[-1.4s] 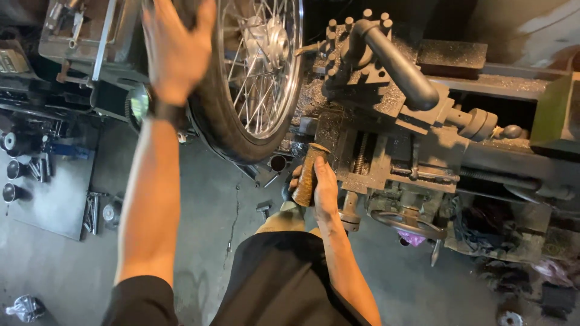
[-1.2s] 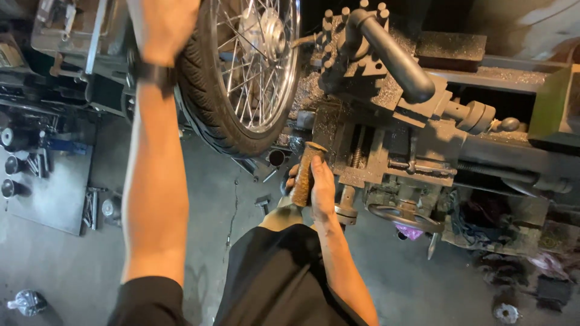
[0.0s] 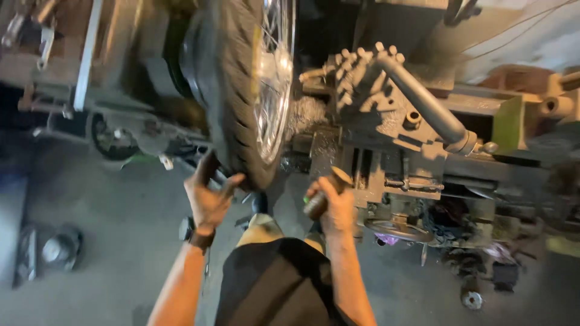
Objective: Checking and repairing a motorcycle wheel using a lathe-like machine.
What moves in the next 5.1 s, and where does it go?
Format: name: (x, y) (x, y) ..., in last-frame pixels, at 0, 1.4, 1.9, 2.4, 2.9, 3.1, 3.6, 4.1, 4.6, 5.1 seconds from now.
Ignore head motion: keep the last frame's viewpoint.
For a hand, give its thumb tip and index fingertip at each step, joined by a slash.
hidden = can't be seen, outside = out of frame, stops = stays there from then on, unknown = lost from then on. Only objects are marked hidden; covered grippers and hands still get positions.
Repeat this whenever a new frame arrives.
spoked motorcycle wheel: (254, 72) (296, 61) (296, 61) (296, 61) (262, 89) (292, 98) (252, 92) stops
thick brass drift bar: (326, 193) (212, 14) (242, 162) hidden hidden hidden hidden hidden hidden hidden
lathe carriage with tool post: (381, 127) (381, 127) (381, 127) (381, 127) (381, 127) (381, 127) (381, 127) (394, 125) (398, 121) (384, 118)
small metal switch lever: (166, 162) (166, 162) (166, 162) (166, 162) (170, 157) (170, 156) (177, 145) (177, 145) hidden hidden
left hand: (243, 174)/(217, 152) (241, 92)/(257, 84) (246, 168)/(254, 166) (255, 142)/(242, 141) (182, 161)/(189, 170) (180, 158)/(189, 164) (213, 158)/(220, 163) (343, 231)/(326, 220) (363, 233)/(346, 222) (363, 233)/(347, 222)
right hand: (326, 180)/(323, 180) (197, 11)/(203, 9) (230, 143)/(236, 143) (245, 210)/(245, 204) (233, 63)/(251, 34) (256, 185)/(282, 173) (265, 225)/(267, 217) (367, 224)/(364, 220) (368, 230)/(364, 228) (366, 229)/(363, 227)

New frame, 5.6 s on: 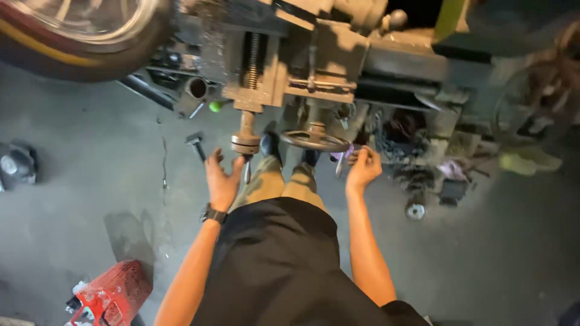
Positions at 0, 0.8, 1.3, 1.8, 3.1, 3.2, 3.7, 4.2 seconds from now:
lathe carriage with tool post: (290, 41) (274, 13) outside (277, 3) (278, 22) stops
left hand: (240, 161)/(219, 149) (227, 168)/(251, 167) (237, 170)/(237, 173) (242, 161)/(243, 146) (243, 158)/(233, 158) (244, 158)/(232, 159) (248, 156)/(234, 156) (238, 166)/(237, 168)
right hand: (362, 149)/(360, 146) (328, 156)/(331, 152) (321, 167)/(315, 172) (280, 143)/(286, 150) (309, 147)/(323, 151) (309, 148)/(323, 151) (309, 147)/(324, 152) (326, 166)/(342, 162)

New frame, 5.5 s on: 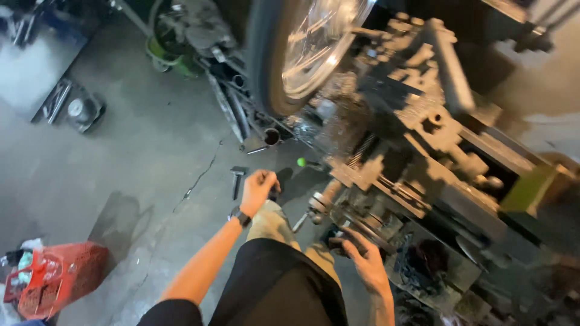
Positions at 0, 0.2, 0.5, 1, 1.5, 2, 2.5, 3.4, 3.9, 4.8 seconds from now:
thick brass drift bar: hidden hidden hidden hidden hidden (310, 150) (319, 155) (312, 164) stops
small metal switch lever: (218, 55) (218, 55) (224, 63) (203, 61) stops
left hand: (273, 175)/(275, 179) (230, 113)/(235, 115) (225, 74)/(237, 74) (293, 106)/(280, 95) (247, 139)/(252, 135) (282, 164)/(295, 140) (287, 161)/(293, 150) (283, 162)/(290, 157) stops
right hand: (345, 242)/(339, 230) (289, 202)/(288, 189) (216, 147)/(219, 140) (234, 132)/(241, 130) (265, 163)/(269, 164) (302, 146)/(307, 144) (317, 151)/(313, 149) (308, 159)/(312, 156) stops

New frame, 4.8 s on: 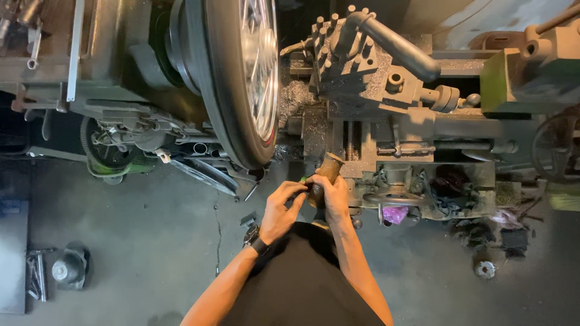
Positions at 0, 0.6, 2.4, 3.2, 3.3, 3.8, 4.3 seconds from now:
spoked motorcycle wheel: (237, 59) (237, 59) hidden (256, 40) (256, 40) (241, 44) (264, 24)
thick brass drift bar: (325, 179) (325, 178) (337, 183) (330, 183) (327, 182) (324, 176) (332, 123)
right hand: (317, 176)/(316, 171) (316, 174)/(316, 171) (324, 183)/(326, 186) (318, 180)/(318, 183) (316, 179)/(316, 182) (310, 173)/(311, 176) (312, 133)/(325, 129)

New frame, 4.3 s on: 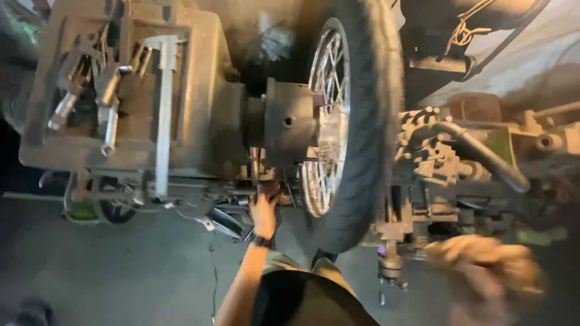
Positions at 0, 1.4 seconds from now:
thick brass drift bar: (485, 258) (294, 116)
left hand: (259, 187)/(268, 182) (269, 153)/(284, 145)
right hand: (462, 264)/(471, 259) (263, 127)/(281, 104)

